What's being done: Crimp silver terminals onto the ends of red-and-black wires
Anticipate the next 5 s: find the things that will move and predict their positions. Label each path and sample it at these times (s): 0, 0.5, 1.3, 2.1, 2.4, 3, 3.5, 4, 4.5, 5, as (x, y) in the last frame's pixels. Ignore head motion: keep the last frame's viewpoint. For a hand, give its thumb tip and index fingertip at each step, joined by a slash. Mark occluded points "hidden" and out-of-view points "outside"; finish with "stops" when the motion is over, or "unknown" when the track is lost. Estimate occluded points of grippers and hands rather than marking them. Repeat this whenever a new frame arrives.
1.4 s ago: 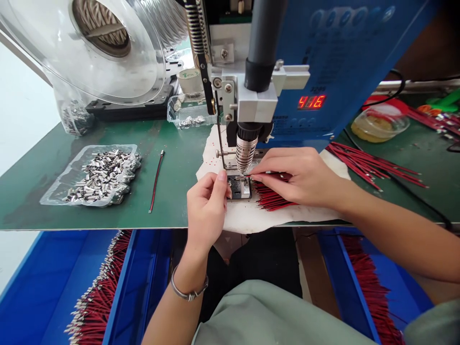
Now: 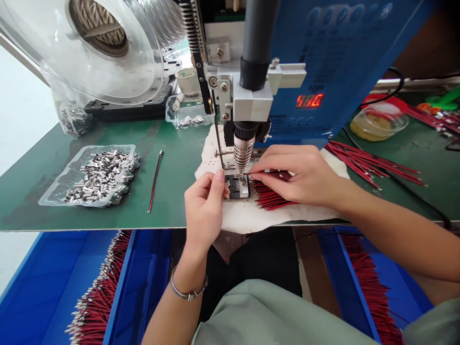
red-and-black wire with silver terminal: (273, 173) (235, 213) (245, 215) (165, 193) stops
small silver terminal: hidden hidden hidden hidden hidden (119, 174) (202, 166) (234, 173) (237, 173) (238, 175)
left hand: (223, 171)/(227, 194) (253, 219)/(251, 242) (253, 223)/(256, 236) (174, 175)/(157, 192) (114, 173)/(101, 172) (115, 173)/(111, 176) (195, 167)/(200, 167) (234, 173)/(230, 174) (236, 175)/(234, 173) (237, 176)/(235, 174)
right hand: (257, 174)/(251, 179) (250, 218)/(235, 220) (261, 220)/(254, 214) (291, 182)/(282, 183) (276, 176)/(270, 180) (277, 176)/(272, 181) (281, 175)/(277, 180) (278, 174)/(275, 177) (255, 178)/(259, 182) (255, 180)/(249, 181)

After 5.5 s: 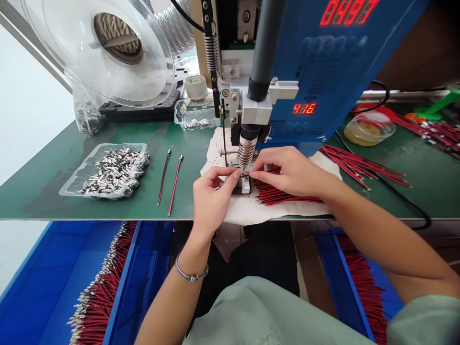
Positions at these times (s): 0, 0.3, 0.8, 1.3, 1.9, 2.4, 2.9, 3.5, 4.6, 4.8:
left hand: (241, 172)/(237, 173) (241, 173)/(237, 175) (241, 172)/(237, 174) (239, 172)/(237, 174) (240, 172)/(237, 175) (240, 172)/(237, 174) (239, 172)/(237, 174) (240, 173)/(237, 174) (236, 168)/(234, 177) (229, 165)/(231, 182)

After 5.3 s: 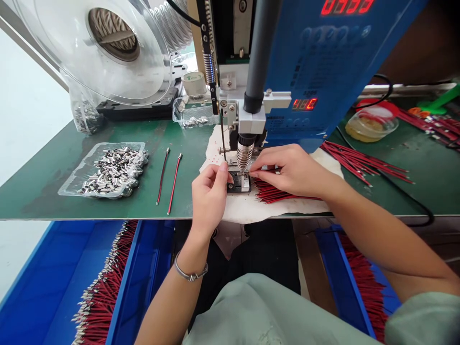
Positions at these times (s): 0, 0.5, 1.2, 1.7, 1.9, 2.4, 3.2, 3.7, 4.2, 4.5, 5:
red-and-black wire: (270, 170) (270, 169) (270, 170) (281, 182) (264, 217) (195, 201) (172, 177) stops
small silver terminal: (239, 172) (239, 173) (239, 173) (245, 181) (232, 207) (190, 156) (174, 150) stops
small silver terminal: hidden hidden hidden hidden hidden hidden hidden hidden hidden (173, 165) (229, 160)
left hand: (227, 163)/(230, 182) (227, 164)/(231, 183) (228, 164)/(230, 183) (215, 184)/(225, 199) (270, 239)/(271, 243) (198, 191)/(193, 209) (176, 170)/(167, 180) (124, 167)/(106, 160) (119, 166)/(116, 169) (173, 165)/(169, 165) (232, 161)/(226, 158)
right hand: (254, 174)/(250, 178) (254, 174)/(251, 177) (255, 173)/(250, 177) (264, 183)/(259, 188) (255, 211)/(250, 220) (314, 193)/(312, 189) (339, 179)/(335, 183) (341, 179)/(335, 183) (295, 186)/(290, 182) (268, 176)/(262, 180) (267, 171)/(262, 176)

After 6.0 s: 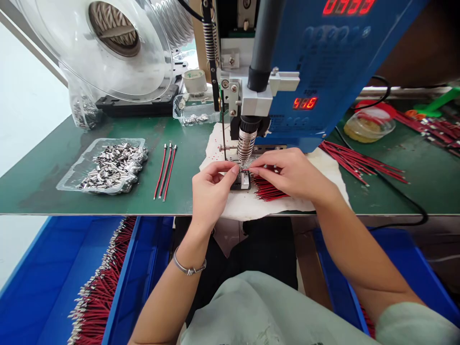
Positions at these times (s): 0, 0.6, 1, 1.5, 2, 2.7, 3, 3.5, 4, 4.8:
left hand: (240, 166)/(237, 168) (241, 167)/(237, 167) (241, 167)/(237, 169) (240, 168)/(237, 169) (239, 167)/(237, 168) (239, 168)/(237, 170) (240, 167)/(237, 170) (240, 165)/(236, 169) (242, 166)/(236, 172) (226, 157)/(223, 182)

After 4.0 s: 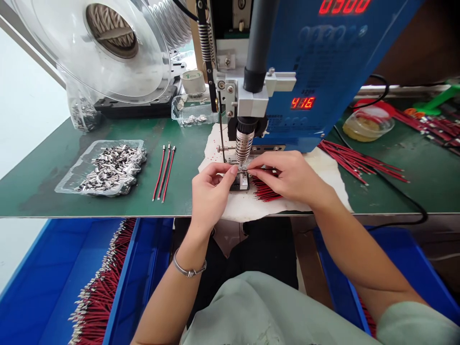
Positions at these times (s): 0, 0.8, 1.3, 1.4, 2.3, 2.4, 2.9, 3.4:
red-and-black wire: (269, 171) (270, 171) (269, 171) (269, 171) (269, 170) (269, 170) (255, 208) (184, 225)
small silver terminal: (240, 170) (237, 170) (238, 171) (238, 171) (238, 170) (237, 170) (230, 199) (175, 185)
left hand: (241, 167)/(235, 173) (225, 158)/(223, 183) (228, 159)/(224, 184) (228, 159)/(224, 184) (226, 161)/(223, 186) (226, 161)/(224, 185) (254, 219)/(253, 227) (190, 217)/(196, 221)
right hand: (253, 171)/(247, 172) (255, 170)/(248, 174) (255, 171)/(248, 175) (255, 171)/(248, 175) (254, 171)/(248, 174) (254, 171)/(247, 173) (250, 205)/(245, 208) (284, 196)/(278, 191)

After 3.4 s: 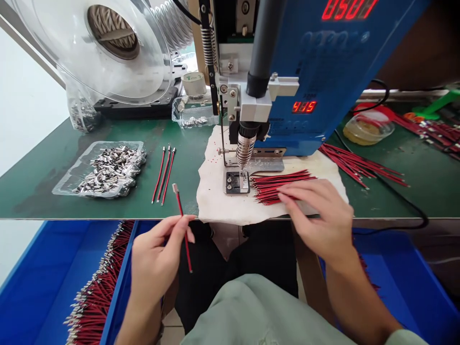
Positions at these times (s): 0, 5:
red-and-black wire: (183, 228) (169, 180)
small silver terminal: (175, 188) (177, 153)
right hand: (284, 200)/(278, 195) (263, 184)/(259, 185)

